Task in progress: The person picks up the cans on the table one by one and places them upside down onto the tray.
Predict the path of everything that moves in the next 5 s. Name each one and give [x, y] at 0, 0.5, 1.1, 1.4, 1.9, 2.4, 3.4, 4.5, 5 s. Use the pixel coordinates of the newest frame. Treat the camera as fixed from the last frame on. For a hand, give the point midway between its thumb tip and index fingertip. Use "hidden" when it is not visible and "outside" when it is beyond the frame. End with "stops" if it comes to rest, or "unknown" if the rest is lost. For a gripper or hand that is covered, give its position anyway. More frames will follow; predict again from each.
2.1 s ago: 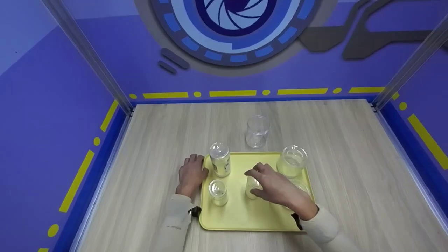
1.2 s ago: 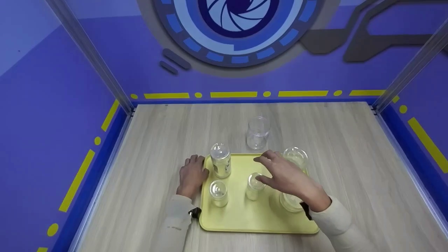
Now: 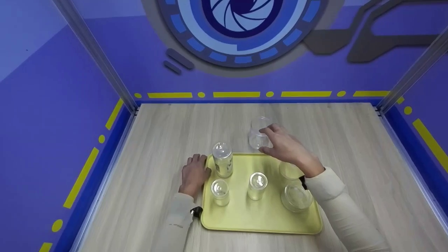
right hand: [263, 142] [262, 136] [261, 131] [260, 130] [262, 127] [259, 126] [255, 128] [256, 124] [258, 125]

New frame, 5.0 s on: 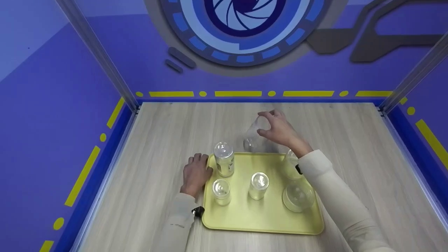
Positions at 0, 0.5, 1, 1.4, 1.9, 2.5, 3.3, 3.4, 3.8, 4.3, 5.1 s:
clear plastic jar: [258, 132] [257, 133] [260, 130] [261, 129] [263, 130] [266, 130] [271, 128] [272, 128] stops
left hand: [212, 165] [212, 165] [212, 165] [212, 165] [212, 164] [212, 164] [211, 163] [211, 162] [209, 149] [213, 135] [237, 127]
right hand: [260, 125] [263, 125] [267, 123] [271, 123] [277, 124] [284, 124] [291, 124] [291, 124] [292, 125] [295, 126] [296, 126]

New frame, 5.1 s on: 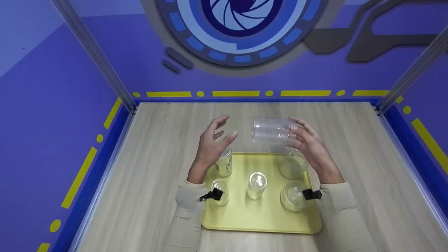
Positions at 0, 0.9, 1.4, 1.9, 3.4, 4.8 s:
clear plastic jar: [273, 130] [272, 131] [269, 133] [270, 134] [269, 133] [262, 136]
left hand: [234, 127] [253, 128] [256, 129] [257, 130] [256, 130] [259, 132]
right hand: [294, 126] [293, 127] [290, 128] [291, 128] [300, 131] [317, 148]

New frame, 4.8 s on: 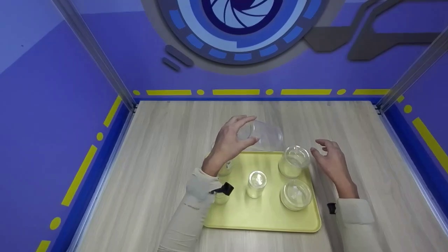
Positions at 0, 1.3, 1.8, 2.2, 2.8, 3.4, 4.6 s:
clear plastic jar: [262, 135] [260, 144] [259, 144] [258, 145] [256, 149] [255, 154] [254, 157]
left hand: [259, 130] [263, 137] [263, 138] [263, 139] [264, 142] [267, 150] [267, 155]
right hand: [317, 147] [310, 166] [310, 171] stops

